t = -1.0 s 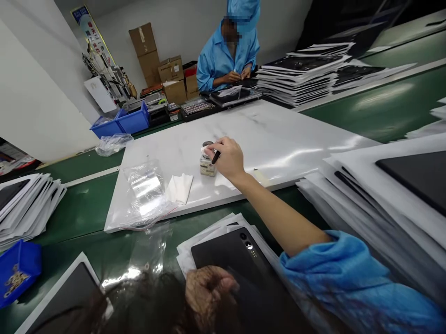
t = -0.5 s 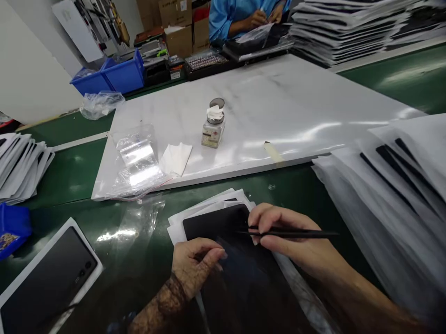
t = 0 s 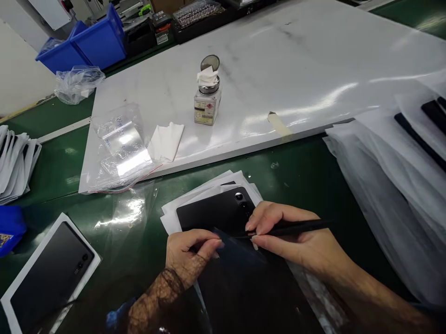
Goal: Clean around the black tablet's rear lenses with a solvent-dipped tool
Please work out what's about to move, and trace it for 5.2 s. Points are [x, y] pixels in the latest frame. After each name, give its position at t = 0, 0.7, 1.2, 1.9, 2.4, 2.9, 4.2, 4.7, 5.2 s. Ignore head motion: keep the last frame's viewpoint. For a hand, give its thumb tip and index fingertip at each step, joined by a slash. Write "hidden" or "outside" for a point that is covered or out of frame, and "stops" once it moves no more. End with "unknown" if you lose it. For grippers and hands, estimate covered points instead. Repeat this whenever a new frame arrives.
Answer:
black tweezers: [286, 229] [298, 207] [290, 196] [297, 198] [288, 198] [289, 199] [297, 228] [303, 222] [296, 207]
clear plastic film strip: [233, 246] [234, 250] [244, 253] [257, 257] [257, 280] [254, 275] [235, 244] [235, 243] [240, 250]
right hand: [249, 231]/[262, 240] [257, 204]/[274, 210] [257, 188]/[271, 197] [259, 189]/[271, 196] [248, 191]/[265, 199] [248, 191]/[266, 198] [250, 231]/[267, 242] [264, 222]/[279, 232] [256, 203]/[272, 210]

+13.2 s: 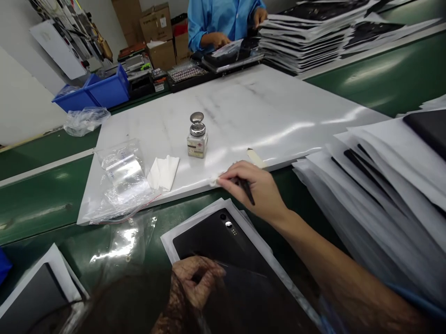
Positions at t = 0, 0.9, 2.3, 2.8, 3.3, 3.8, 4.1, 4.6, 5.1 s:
black tweezers: [247, 190] [247, 150] [265, 233] [272, 226] [262, 214] [261, 215] [261, 215] [273, 234] [274, 235]
small white wipe: [215, 182] [213, 142] [199, 127] stops
clear plastic film strip: [241, 279] [234, 267] [225, 266] [225, 266] [227, 265] [227, 266] [226, 265] [226, 266] [226, 269]
left hand: [216, 262]/[221, 272] [217, 255]/[218, 264] [205, 253]/[205, 264] [205, 252]/[205, 264] [206, 253]/[206, 262] [204, 253]/[204, 263] [205, 252]/[204, 263] [205, 254]/[202, 263] [206, 255]/[204, 264]
right hand: [217, 180]/[218, 186] [217, 137]/[216, 143] [237, 250]/[252, 245] [250, 223]/[263, 231] [234, 210]/[246, 217] [234, 210]/[246, 217] [232, 210]/[244, 217] [248, 254]/[261, 248] [246, 255]/[261, 251]

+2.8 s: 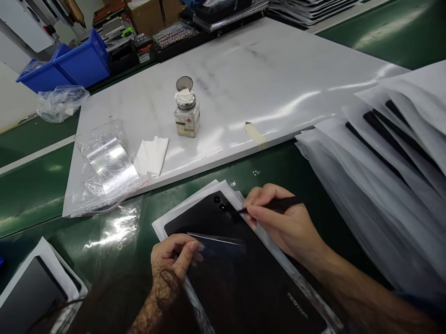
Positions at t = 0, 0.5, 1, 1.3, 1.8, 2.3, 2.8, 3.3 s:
black tweezers: [270, 206] [258, 194] [258, 195] [258, 195] [270, 215] [271, 216] [278, 221] [265, 199]
right hand: [244, 205]/[259, 211] [227, 192]/[241, 198] [227, 192]/[241, 198] [225, 192]/[239, 198] [242, 238]/[256, 230] [240, 238]/[256, 232] [246, 241]/[267, 240] [230, 200]/[248, 202]

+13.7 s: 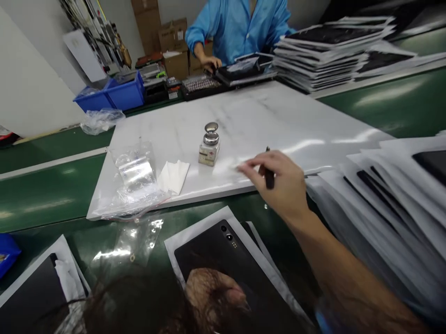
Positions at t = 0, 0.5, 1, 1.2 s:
black tweezers: [268, 173] [265, 150] [288, 236] [271, 270]
small white wipe: [234, 168] [214, 132] stops
clear plastic film strip: [256, 313] [226, 265] [226, 270] [225, 269]
left hand: [242, 291]/[244, 303] [206, 250]/[207, 260] [207, 252]/[205, 263] [209, 254]/[208, 266]
right hand: [236, 163]/[238, 166] [241, 129]/[225, 133] [260, 226]/[258, 237] [235, 265]/[222, 240]

